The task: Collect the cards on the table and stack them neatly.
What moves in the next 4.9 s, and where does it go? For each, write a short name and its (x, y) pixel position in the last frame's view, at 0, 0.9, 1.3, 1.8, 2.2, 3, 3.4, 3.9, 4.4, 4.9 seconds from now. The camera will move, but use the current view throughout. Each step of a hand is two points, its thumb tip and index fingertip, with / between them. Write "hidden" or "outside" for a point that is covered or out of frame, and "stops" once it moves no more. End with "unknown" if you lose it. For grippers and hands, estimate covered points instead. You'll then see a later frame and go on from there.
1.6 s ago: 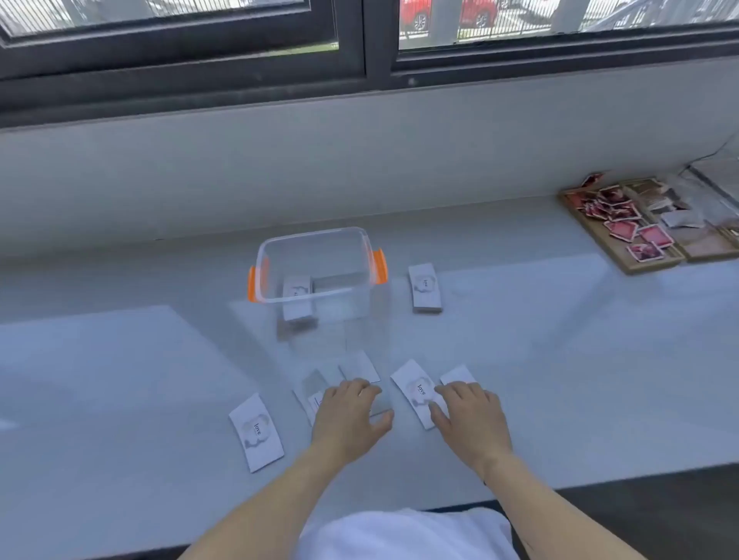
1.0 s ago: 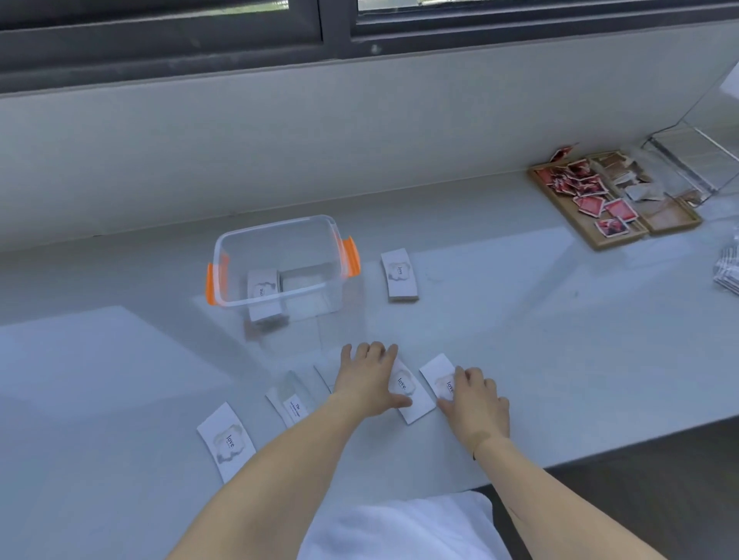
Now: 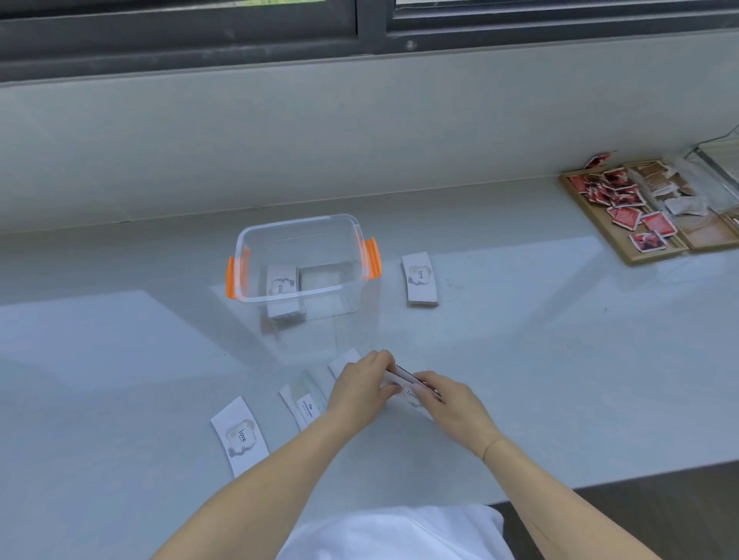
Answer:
white printed card: (304, 402) (304, 402) (304, 402) (304, 402) (304, 402) (304, 402) (308, 424) (304, 418) (357, 365) hidden
white printed card: (345, 365) (345, 365) (356, 391) (352, 364) hidden hidden hidden hidden hidden hidden
left hand: (397, 383)/(390, 372) (365, 389)/(377, 366) (347, 387)/(355, 358) (326, 361)/(338, 353) (361, 385)/(389, 372) (367, 401)/(390, 370) (297, 416)/(330, 387) (296, 419)/(304, 387) (342, 356)/(354, 351) (382, 391)/(407, 371)
right hand: (417, 390)/(409, 382) (431, 399)/(417, 389) (443, 397)/(415, 381) (432, 398)/(420, 382) (422, 398)/(419, 361) (424, 395)/(412, 379) (425, 394)/(413, 384) (422, 395)/(412, 384) (415, 390)/(412, 353) (422, 395)/(417, 364)

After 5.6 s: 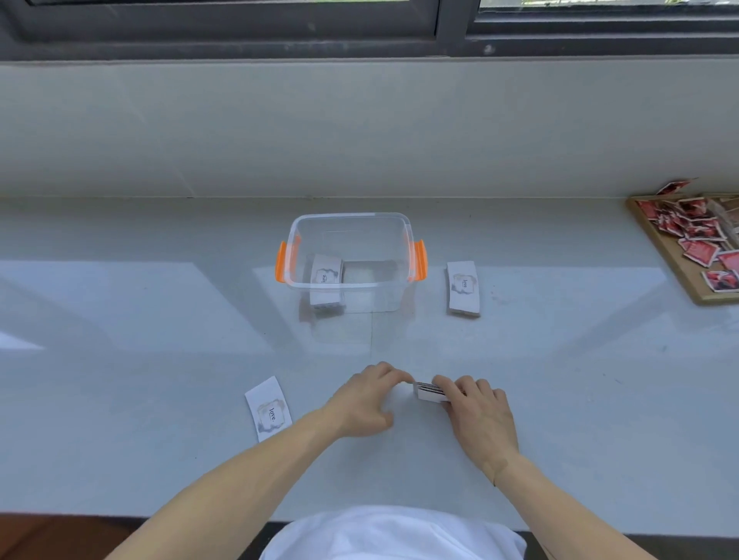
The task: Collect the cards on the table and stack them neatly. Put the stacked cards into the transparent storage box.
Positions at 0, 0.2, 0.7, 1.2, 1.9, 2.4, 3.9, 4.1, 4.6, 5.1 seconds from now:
white printed cards: (434, 393) (417, 392) (403, 399) (406, 399) (416, 397) (418, 388) (465, 308) (465, 288) (463, 281) (463, 294)
white printed card: (269, 410) (269, 410) (258, 429) (383, 389) hidden hidden hidden hidden hidden hidden
left hand: (386, 414)/(408, 380) (299, 412)/(333, 386) (275, 405)/(285, 389) (363, 380)/(388, 370) (413, 405)/(426, 390) (401, 399)/(405, 372) (454, 311)/(451, 304) (455, 291)/(454, 286) (455, 283)/(452, 294) (452, 313)/(462, 315)
right hand: (454, 409)/(441, 389) (440, 403)/(427, 393) (424, 413)/(414, 398) (414, 413)/(413, 361) (433, 408)/(420, 365) (427, 401)/(428, 384) (470, 308)/(477, 304) (469, 289)/(475, 287) (465, 286)/(491, 283) (458, 303)/(472, 299)

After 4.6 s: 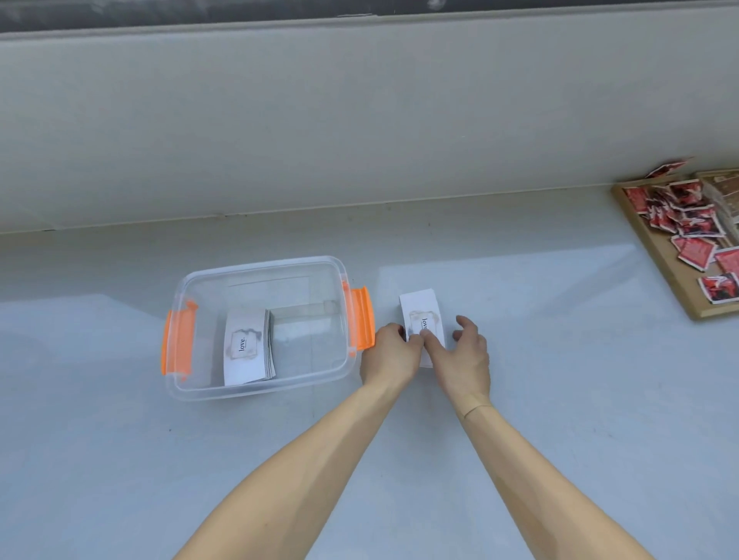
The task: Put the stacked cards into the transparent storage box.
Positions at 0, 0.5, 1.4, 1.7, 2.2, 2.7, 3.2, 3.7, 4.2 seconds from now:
white printed cards: (424, 326) (424, 348) (347, 509) (346, 507) (345, 503) (336, 501) (335, 500) (339, 505) (363, 505)
left hand: (414, 333)/(411, 346) (413, 376)/(425, 377) (323, 524)/(328, 489) (318, 521)/(324, 491) (317, 514)/(325, 487) (307, 536)/(273, 469) outside/(284, 476) (337, 552)/(309, 467) (345, 538)/(338, 478)
right hand: (426, 334)/(459, 321) (419, 363)/(436, 350) (367, 520)/(348, 497) (362, 525)/(351, 496) (355, 534)/(359, 496) (348, 531)/(357, 499) (347, 533)/(354, 500) (350, 533)/(356, 501) (374, 524)/(372, 456)

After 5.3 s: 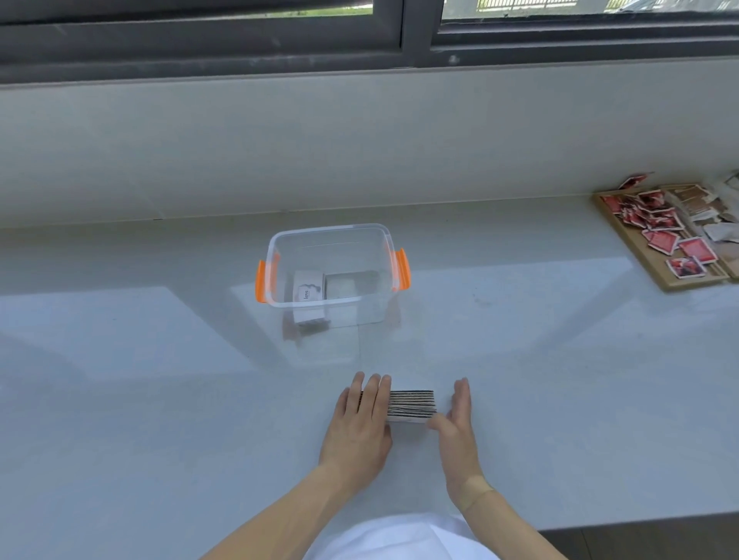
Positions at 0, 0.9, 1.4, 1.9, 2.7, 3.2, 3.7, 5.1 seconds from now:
white printed cards: (408, 405) (389, 404) (387, 417) (376, 413) (361, 291) (343, 258) (359, 282) (363, 288)
left hand: (381, 433)/(378, 383) (366, 421)/(371, 396) (361, 431)/(363, 408) (362, 420)/(364, 397) (349, 292)/(353, 277) (332, 253)/(338, 259) (351, 274)/(353, 283) (362, 287)/(353, 291)
right hand: (425, 425)/(447, 378) (407, 417)/(401, 392) (402, 433)/(398, 405) (393, 423)/(392, 408) (347, 300)/(349, 281) (356, 243)/(368, 223) (360, 265)/(370, 228) (363, 272)/(374, 225)

